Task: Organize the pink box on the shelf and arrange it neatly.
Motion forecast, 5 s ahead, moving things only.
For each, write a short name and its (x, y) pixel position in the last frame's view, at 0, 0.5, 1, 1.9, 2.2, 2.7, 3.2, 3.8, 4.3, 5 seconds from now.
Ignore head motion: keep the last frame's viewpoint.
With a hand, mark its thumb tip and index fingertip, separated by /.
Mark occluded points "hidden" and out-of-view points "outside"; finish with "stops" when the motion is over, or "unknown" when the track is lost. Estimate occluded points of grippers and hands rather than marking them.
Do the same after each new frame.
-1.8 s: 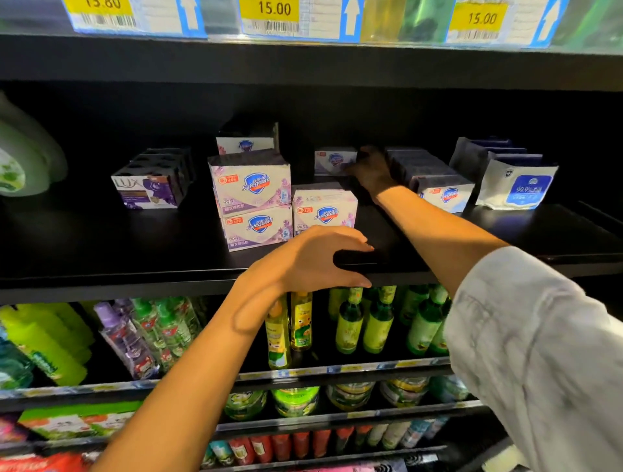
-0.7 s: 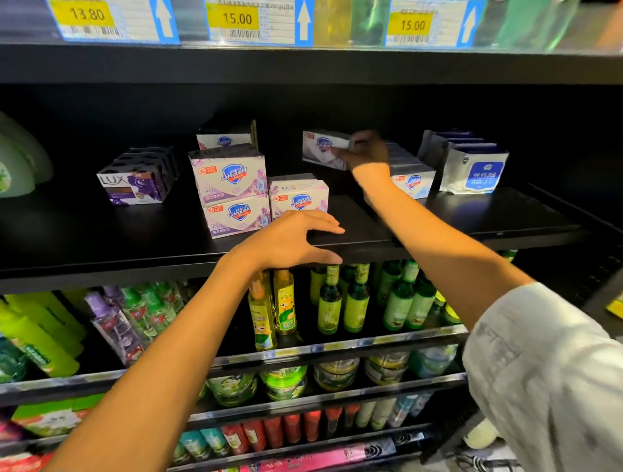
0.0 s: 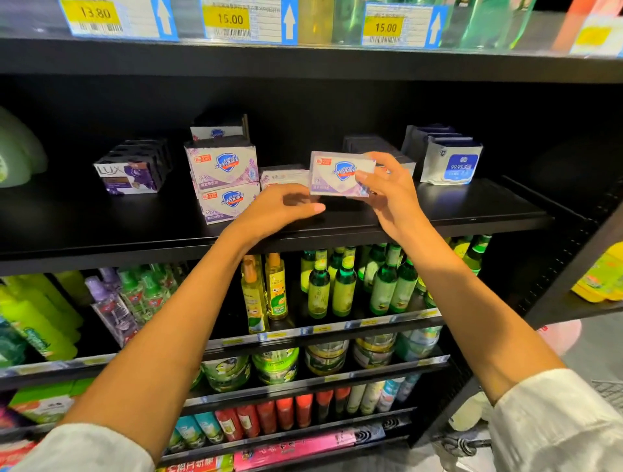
pink Safeguard soap box: (343, 174) (325, 189) (324, 182) (325, 189) (324, 188) (327, 182) (323, 189) stops
left hand: (323, 204)/(321, 200) (305, 196)/(304, 169) (306, 192)/(301, 165) (309, 203)/(303, 163) (308, 202)/(309, 175) (308, 194)/(309, 175) (305, 196)/(305, 177) (308, 215)/(305, 166) (311, 204)/(301, 171) (306, 207)/(304, 175)
right hand: (354, 176)/(362, 162) (339, 190)/(344, 169) (338, 204)/(339, 166) (344, 194)/(336, 175) (342, 191)/(336, 176) (344, 191)/(339, 171) (342, 191)/(337, 174) (342, 190)/(337, 174) (338, 202)/(335, 166) (340, 190)/(332, 177)

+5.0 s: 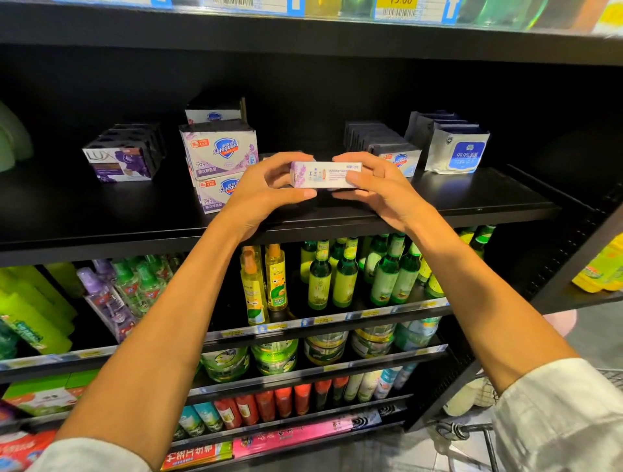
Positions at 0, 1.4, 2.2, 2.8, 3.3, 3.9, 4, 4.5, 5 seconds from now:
pink Safeguard soap box: (326, 175) (338, 158) (308, 139) (304, 136) (302, 133) stops
pink Safeguard soap box: hidden hidden (291, 174) (291, 174) (291, 174) (291, 174) (291, 174) (290, 175) (308, 176)
left hand: (309, 195)/(307, 161) (318, 189)/(309, 167) (323, 227)/(320, 204) (324, 226)/(321, 205) (324, 225)/(320, 205) (325, 226)/(321, 204) (325, 226)/(319, 204) (319, 230)/(311, 204) (302, 203)/(293, 198)
right hand: (345, 178)/(336, 165) (351, 167)/(353, 152) (311, 141)/(324, 135) (310, 144)/(319, 135) (301, 138)/(315, 129) (303, 145)/(318, 136) (310, 143)/(320, 139) (306, 178)/(309, 160) (324, 179)/(325, 163)

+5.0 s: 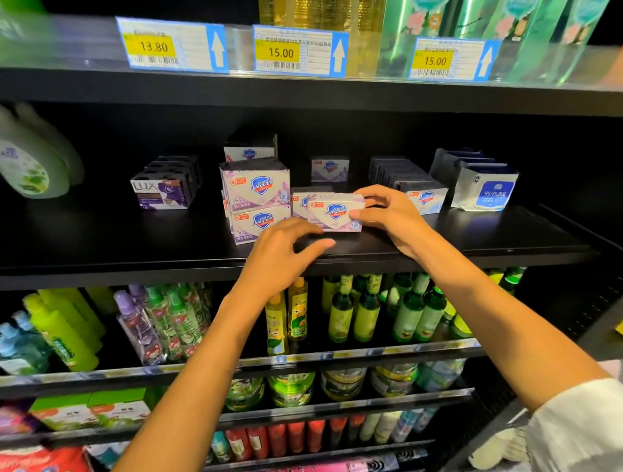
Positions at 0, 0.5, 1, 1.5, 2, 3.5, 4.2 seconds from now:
pink Safeguard soap box: (336, 212) (348, 197) (352, 166) (331, 179) (332, 176) hidden (335, 162)
pink Safeguard soap box: (257, 189) (260, 188) (261, 189) (312, 210) (340, 212) (347, 161) (333, 182)
left hand: (330, 240)/(321, 233) (257, 197)/(222, 166) (253, 199)/(228, 170) (305, 223)/(282, 199) (334, 219)/(316, 196) (363, 255)/(347, 227) (359, 260)/(349, 233)
right hand: (351, 216)/(353, 199) (364, 196)/(366, 188) (363, 168)/(371, 159) (338, 181)/(348, 174) (343, 181)/(352, 170) (353, 163)/(363, 148) (338, 189)/(348, 174)

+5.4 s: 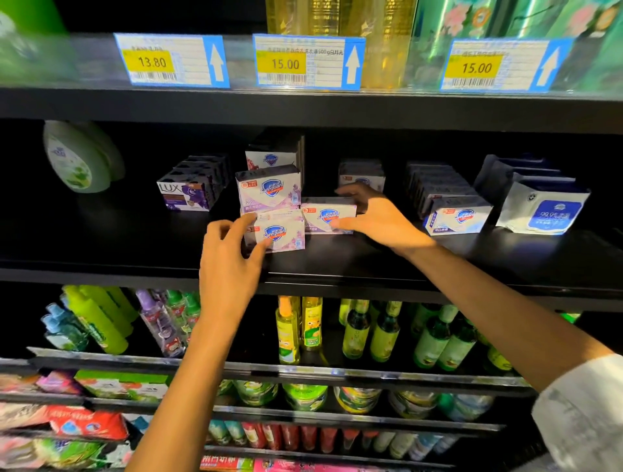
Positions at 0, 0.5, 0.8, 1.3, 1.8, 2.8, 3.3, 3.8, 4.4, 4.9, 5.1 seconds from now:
pink Safeguard soap box: (329, 215) (349, 214) (366, 207) (364, 199) (364, 193) (368, 182) (368, 182) (368, 182) hidden hidden hidden
pink Safeguard soap box: (275, 233) (278, 235) (301, 239) (353, 238) (353, 238) (372, 210) (377, 201) stops
pink Safeguard soap box: (270, 189) (270, 189) (270, 189) (270, 189) (270, 189) (270, 189) (270, 189) (270, 189) (270, 188) (310, 191) (359, 202)
pink Safeguard soap box: hidden (270, 220) (270, 220) (270, 220) (270, 220) (270, 220) (270, 220) (270, 220) (272, 223) (274, 223) (285, 226)
left hand: (268, 240)/(251, 216) (265, 246)/(249, 216) (286, 247)/(270, 221) (335, 243)/(325, 220) (336, 245)/(327, 220) (349, 213)/(337, 198) (354, 205)/(340, 197) (351, 225)/(340, 216) (265, 232)/(227, 202) (266, 226)/(248, 205) (276, 230)/(260, 209)
right hand: (334, 225)/(338, 194) (361, 221)/(363, 198) (375, 217)/(382, 196) (371, 209)/(380, 192) (372, 199)/(381, 180) (394, 290)/(391, 246) (393, 291)/(391, 245) (391, 271)/(386, 246) (289, 199)/(300, 171) (325, 202)/(339, 181) (370, 214)/(386, 195)

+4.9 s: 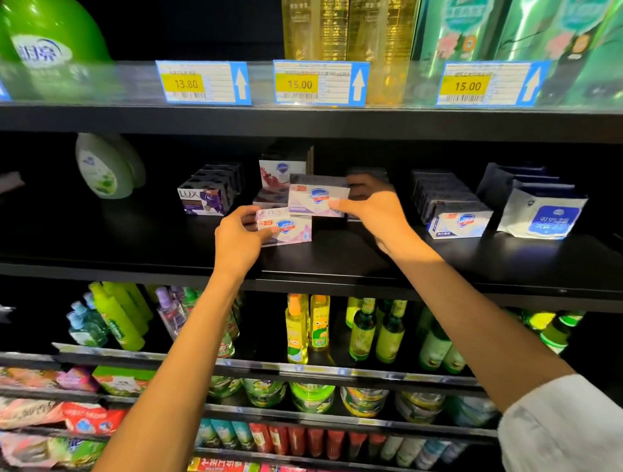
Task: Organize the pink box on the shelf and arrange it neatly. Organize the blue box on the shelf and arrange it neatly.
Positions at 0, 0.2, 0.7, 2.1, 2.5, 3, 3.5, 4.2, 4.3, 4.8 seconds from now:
pink Safeguard soap box: (318, 197) (364, 207) (372, 221) (372, 205) (372, 205) (372, 205) (372, 205) hidden hidden hidden
pink Safeguard soap box: (284, 227) (294, 229) (332, 241) (354, 228) (363, 224) (368, 225) stops
left hand: (277, 229)/(260, 210) (286, 233)/(271, 213) (320, 242)/(310, 220) (345, 229)/(334, 208) (354, 223)/(336, 203) (359, 226)/(339, 207) (381, 255)/(372, 241) (468, 298)/(462, 260) (469, 297)/(463, 260) (465, 267)/(448, 265)
right hand: (332, 207)/(345, 188) (375, 218)/(390, 201) (380, 228)/(395, 220) (382, 228)/(391, 218) (390, 268)/(399, 245) (387, 293)/(395, 245) (444, 249)/(443, 247) (467, 231)/(473, 210) (468, 233)/(474, 205) (476, 241)/(482, 218)

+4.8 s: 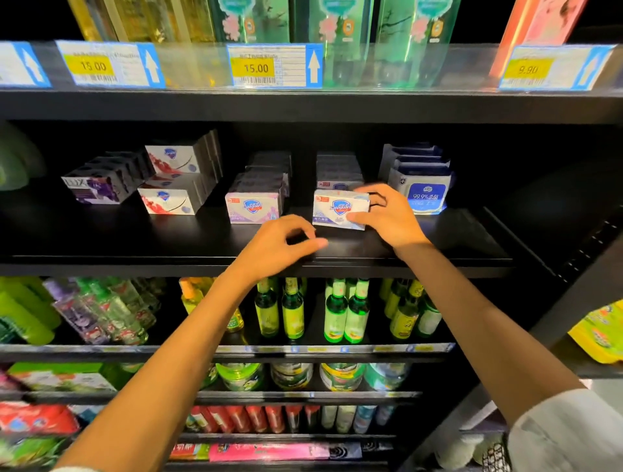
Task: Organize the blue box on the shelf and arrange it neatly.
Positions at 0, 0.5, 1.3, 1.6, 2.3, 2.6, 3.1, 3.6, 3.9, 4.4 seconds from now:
blue and white Safeguard soap box: (341, 209) (335, 214) (332, 210) (331, 215) (331, 210) (329, 214) stops
left hand: (324, 243)/(315, 242) (322, 237)/(319, 194) (320, 232)/(313, 199) (319, 238)/(316, 198) (320, 224)/(313, 189) (316, 225)/(311, 201) (319, 226)/(311, 191) (317, 236)/(313, 197) (317, 229)/(312, 196) (316, 232)/(314, 201)
right hand: (350, 218)/(358, 196) (345, 220)/(347, 201) (341, 229)/(348, 196) (343, 225)/(343, 200) (344, 222)/(344, 198) (343, 222)/(342, 201) (347, 217)/(345, 200) (349, 215)/(349, 195) (342, 231)/(345, 191) (346, 214)/(343, 202)

